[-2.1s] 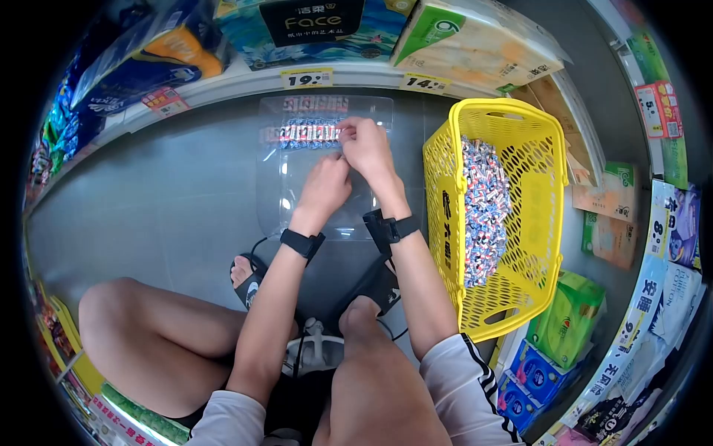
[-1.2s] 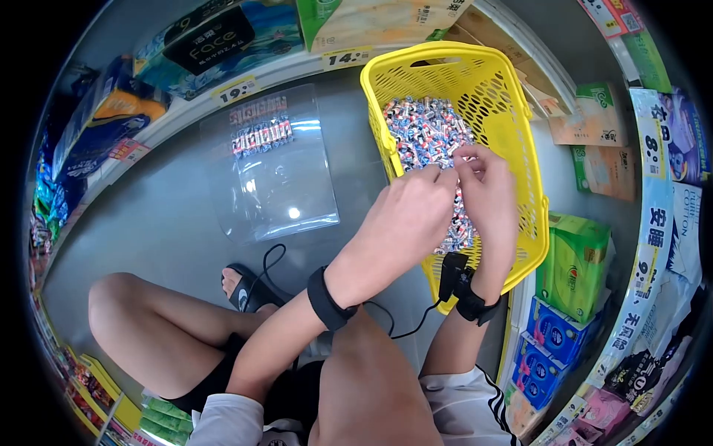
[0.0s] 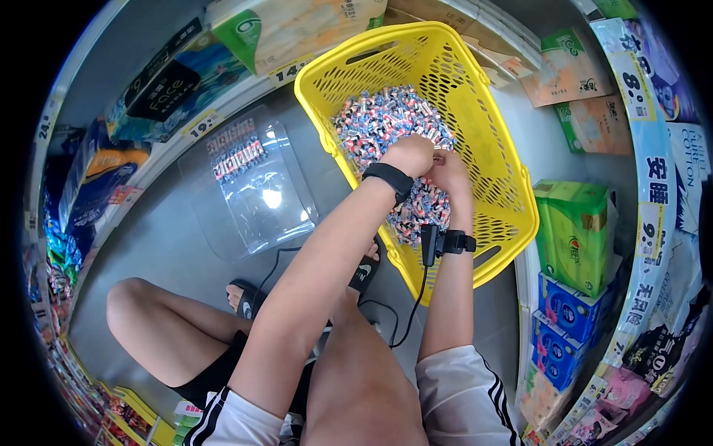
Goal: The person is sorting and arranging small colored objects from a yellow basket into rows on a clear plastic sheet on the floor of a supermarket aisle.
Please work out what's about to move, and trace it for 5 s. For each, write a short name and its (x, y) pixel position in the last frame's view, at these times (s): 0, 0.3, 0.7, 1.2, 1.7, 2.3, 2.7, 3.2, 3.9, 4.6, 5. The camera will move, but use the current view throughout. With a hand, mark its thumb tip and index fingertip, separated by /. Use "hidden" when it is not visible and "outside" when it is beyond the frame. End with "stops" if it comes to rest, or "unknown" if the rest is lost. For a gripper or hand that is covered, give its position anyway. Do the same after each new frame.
blue, white and red wrapped candy: hidden hidden hidden (449, 155) (396, 143) (283, 154) (258, 172) (258, 161) (259, 148) stops
left hand: (413, 161)/(418, 157) (423, 160)/(419, 158) (426, 159)/(422, 158) (430, 168)/(430, 153) (372, 144)/(373, 131) (279, 166)/(265, 154) (259, 180)/(252, 178) (260, 175)/(255, 165) (255, 180)/(254, 167) (253, 188)/(241, 159) (257, 187)/(240, 158)
right hand: (426, 164)/(426, 153) (414, 168)/(428, 152) (412, 173)/(425, 156) (427, 154)/(432, 149) (391, 143)/(398, 136) (284, 153)/(286, 141) (257, 171)/(254, 159) (253, 145)/(255, 134) (261, 147)/(264, 138) (261, 150)/(262, 140) (263, 154)/(265, 143)

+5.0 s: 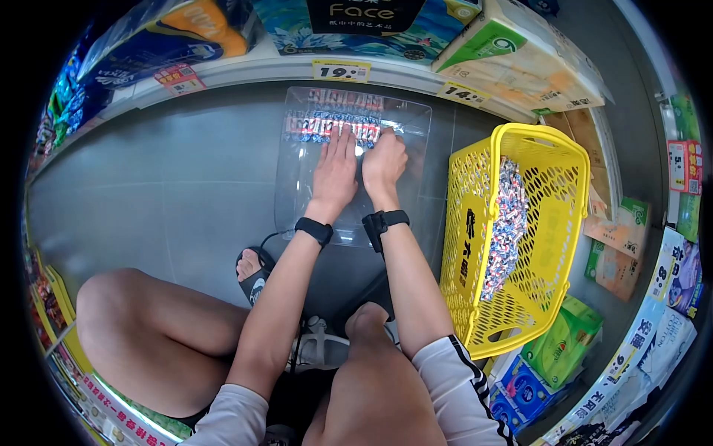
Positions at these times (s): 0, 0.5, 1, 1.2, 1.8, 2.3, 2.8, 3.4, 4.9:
left hand: (348, 170)/(353, 131) (349, 169)/(353, 129) (359, 167)/(369, 133) (356, 166)/(370, 133) (357, 171)/(365, 140) (420, 216)/(420, 204) (520, 279)/(522, 274) (523, 258)/(526, 252) (519, 265)/(514, 261)
right hand: (378, 144)/(385, 135) (375, 146)/(380, 138) (374, 140)/(379, 135) (374, 138)/(379, 132) (373, 142)/(382, 129) (437, 203)/(432, 183) (545, 254)/(546, 244) (526, 247)/(527, 242) (507, 246)/(508, 245)

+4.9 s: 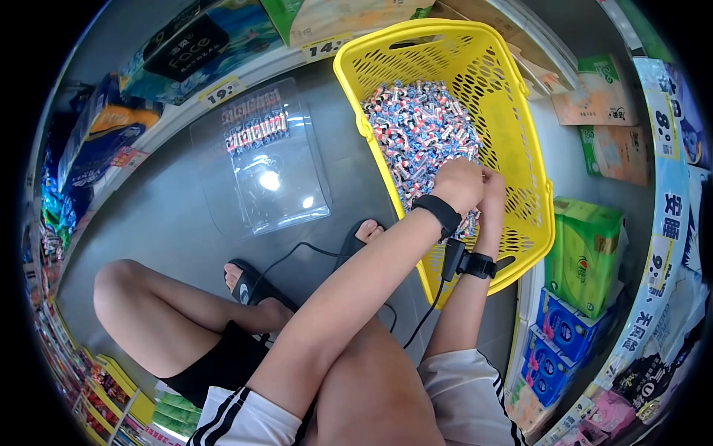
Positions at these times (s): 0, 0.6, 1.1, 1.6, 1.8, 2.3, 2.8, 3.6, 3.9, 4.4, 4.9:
blue, white and red wrapped candy: hidden (469, 154) (348, 135) (280, 149) (280, 153) (279, 148) (282, 136) (287, 119) stops
left hand: (473, 181)/(469, 180) (423, 160)/(439, 144) (314, 154)/(321, 132) (268, 156)/(273, 150) (270, 158)/(272, 153) (273, 158)/(270, 155) (283, 152)/(284, 143) (286, 143)/(283, 136) (281, 140)/(282, 138) (286, 143)/(281, 135) (288, 145)/(283, 134)
right hand: (463, 169)/(468, 168) (453, 151)/(456, 143) (336, 142)/(339, 123) (288, 161)/(288, 145) (275, 162)/(276, 155) (267, 149)/(277, 149) (281, 119)/(287, 115) (281, 128)/(288, 117) (277, 132)/(284, 119) (280, 133)/(284, 117) (284, 133)/(285, 116)

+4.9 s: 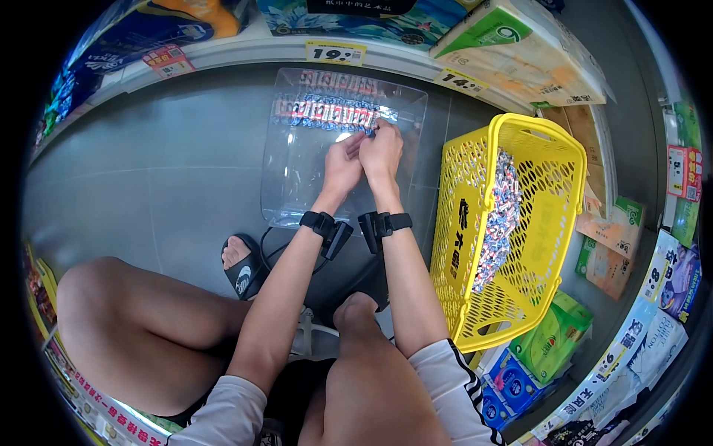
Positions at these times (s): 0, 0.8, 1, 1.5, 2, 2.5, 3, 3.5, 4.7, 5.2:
left hand: (368, 148)/(363, 130) (363, 154)/(362, 132) (339, 157)/(348, 126) (338, 147)/(335, 113) (338, 149)/(334, 112) (356, 159)/(351, 133) (468, 245)/(474, 223) (531, 277)/(532, 276) (503, 239)/(504, 233) (499, 241)/(500, 235)
right hand: (373, 135)/(378, 117) (372, 134)/(378, 115) (368, 134)/(376, 114) (367, 136)/(375, 113) (364, 136)/(372, 111) (371, 142)/(372, 124) (493, 217)/(488, 208) (536, 262)/(532, 253) (495, 234)/(493, 230) (490, 230)/(498, 230)

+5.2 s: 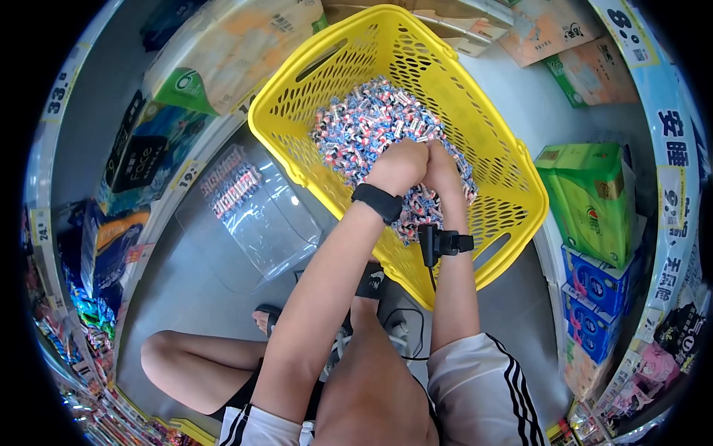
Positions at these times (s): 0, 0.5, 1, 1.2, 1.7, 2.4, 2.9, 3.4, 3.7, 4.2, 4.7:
blue, white and red wrapped candy: hidden (430, 153) (366, 165) (320, 179) (262, 218) (253, 210) (253, 193) (253, 177) stops
left hand: (413, 167)/(415, 159) (405, 163)/(409, 150) (349, 183)/(342, 167) (310, 202)/(297, 183) (260, 232)/(246, 226) (252, 226)/(249, 219) (261, 202)/(257, 190) (256, 198)/(255, 188) (258, 200)/(255, 188) (265, 201)/(259, 187) (265, 199)/(259, 188)
right hand: (411, 160)/(423, 151) (418, 158)/(423, 151) (357, 169)/(357, 156) (314, 185)/(313, 168) (252, 217)/(254, 213) (251, 218)/(247, 203) (247, 187)/(247, 176) (247, 183)/(247, 170) (251, 196)/(251, 171) (250, 189)/(250, 167) (247, 188)/(246, 167)

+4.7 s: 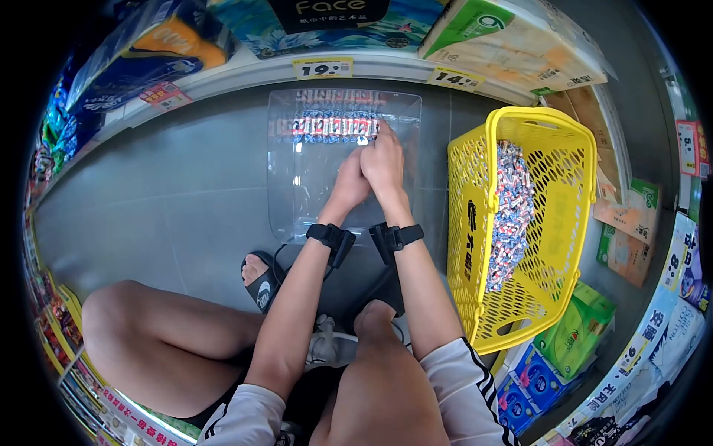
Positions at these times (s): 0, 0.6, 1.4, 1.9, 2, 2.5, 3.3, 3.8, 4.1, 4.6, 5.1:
blue, white and red wrapped candy: hidden hidden hidden hidden hidden hidden hidden hidden hidden (539, 233) (551, 221)
left hand: (380, 163)/(376, 147) (376, 168)/(380, 151) (376, 176)/(376, 167) (449, 221)/(447, 215) (480, 231)/(478, 222) (548, 259)/(550, 256) (512, 233)/(508, 229) (506, 230)/(507, 225) (518, 235)/(510, 231) (527, 237)/(539, 227) (525, 232)/(543, 224)
right hand: (375, 139)/(383, 117) (379, 146)/(386, 125) (375, 148)/(377, 133) (464, 216)/(463, 207) (499, 225)/(498, 217) (532, 248)/(536, 230) (503, 230)/(506, 223) (499, 224)/(505, 217) (501, 222)/(507, 218) (522, 229)/(527, 214) (537, 225)/(549, 210)

